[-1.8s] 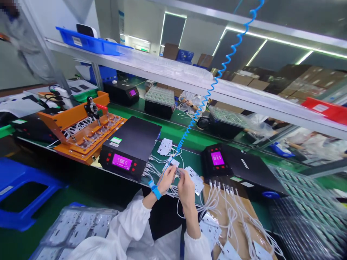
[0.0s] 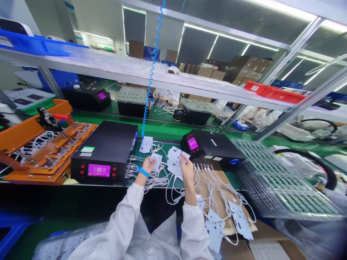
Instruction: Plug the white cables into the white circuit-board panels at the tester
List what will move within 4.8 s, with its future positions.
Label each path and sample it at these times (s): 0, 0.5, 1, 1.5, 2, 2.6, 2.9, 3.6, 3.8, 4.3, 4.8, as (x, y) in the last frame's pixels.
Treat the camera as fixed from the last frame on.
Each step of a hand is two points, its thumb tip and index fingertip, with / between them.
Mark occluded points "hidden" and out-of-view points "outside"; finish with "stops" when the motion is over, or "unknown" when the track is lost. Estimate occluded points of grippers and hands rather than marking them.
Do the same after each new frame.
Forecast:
stack of white circuit-board panels: (176, 162) (171, 162) (167, 146) (173, 147) (169, 149) (177, 148) (178, 151) (163, 141) (162, 143) (156, 146) (166, 145)
left hand: (150, 153)/(152, 156) (159, 154)/(159, 159) (160, 156)/(158, 165) (166, 158)/(166, 162) (166, 160)/(166, 165) (150, 147)/(148, 147) unknown
right hand: (180, 157)/(180, 155) (164, 157)/(164, 146) (169, 148)/(168, 147) (177, 147)/(177, 147) (172, 147)/(173, 149) (180, 148)/(181, 148) (179, 150)/(191, 149) (162, 149)/(160, 142) (160, 151)/(161, 145) (158, 153)/(158, 153) unknown

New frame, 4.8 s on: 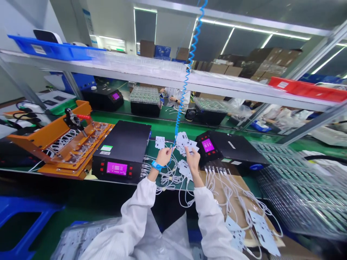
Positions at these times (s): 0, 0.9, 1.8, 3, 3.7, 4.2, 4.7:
stack of white circuit-board panels: (181, 146) (196, 145) (193, 144) (179, 141) (184, 143) stops
white circuit-board panel: (160, 142) (160, 142) (160, 140) (173, 140) hidden hidden hidden
left hand: (176, 148)/(169, 155) (172, 151)/(172, 153) (159, 131)/(160, 133) (179, 139)/(173, 147) (180, 148)/(180, 146) stops

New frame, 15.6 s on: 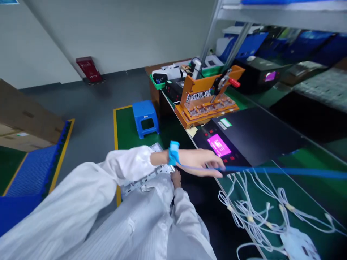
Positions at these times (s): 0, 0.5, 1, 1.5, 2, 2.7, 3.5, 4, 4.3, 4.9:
clear plastic tray: (155, 171) (143, 169) (145, 169) (150, 160) (153, 165) (182, 173) (233, 208) (245, 217) (249, 218) (253, 217)
white circuit-board panel: hidden (139, 157) (141, 166) (146, 154) (146, 155) (179, 159) (227, 193) (259, 215) (276, 229) (242, 243)
white circuit-board panel: hidden (143, 169) (146, 178) (151, 169) (145, 180) (163, 185) (201, 214) (209, 218) (214, 220) (239, 244)
white circuit-board panel: hidden (125, 166) (126, 168) (130, 165) (120, 159) (153, 142) (197, 158) (207, 158) (213, 159) (219, 162)
white circuit-board panel: hidden (129, 178) (129, 179) (134, 179) (115, 182) (139, 164) (178, 178) (186, 179) (191, 180) (195, 175)
left hand: (222, 177)/(227, 178) (146, 143)/(149, 140) (152, 146)/(155, 145) (149, 145)/(148, 142) (150, 149)/(148, 144) (179, 157)/(182, 151) (239, 191)/(236, 181) (268, 207)/(266, 207) (275, 222)/(290, 218) (238, 234)/(250, 237)

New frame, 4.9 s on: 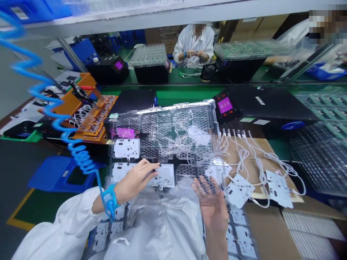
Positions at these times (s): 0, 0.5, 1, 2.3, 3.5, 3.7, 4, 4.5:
clear plastic tray: (165, 152) (166, 151) (168, 152) (171, 156) (180, 151) (180, 151) (180, 153) (185, 154)
white circuit-board panel: (162, 174) (163, 175) (161, 181) (130, 156) (136, 172) (137, 172) (138, 176) (146, 177)
white circuit-board panel: (161, 176) (163, 177) (161, 182) (130, 158) (136, 174) (137, 174) (138, 177) (146, 178)
white circuit-board panel: (127, 148) (128, 150) (127, 149) (130, 158) (136, 174) (137, 174) (138, 177) (146, 178)
white circuit-board panel: (124, 173) (124, 174) (125, 173) (131, 180) (137, 178) (138, 178) (138, 179) (146, 179)
left hand: (157, 173)/(162, 166) (157, 176)/(163, 170) (155, 180)/(163, 171) (126, 154)/(129, 151) (125, 178)/(138, 164) (127, 177)/(139, 166) (129, 179)/(136, 177) (135, 175)/(142, 174)
right hand: (223, 188)/(211, 178) (224, 189)/(211, 179) (223, 188)/(212, 178) (229, 190)/(215, 181) (236, 191)/(222, 181) (235, 190)/(222, 181) (238, 191)/(223, 181) (245, 195)/(230, 185)

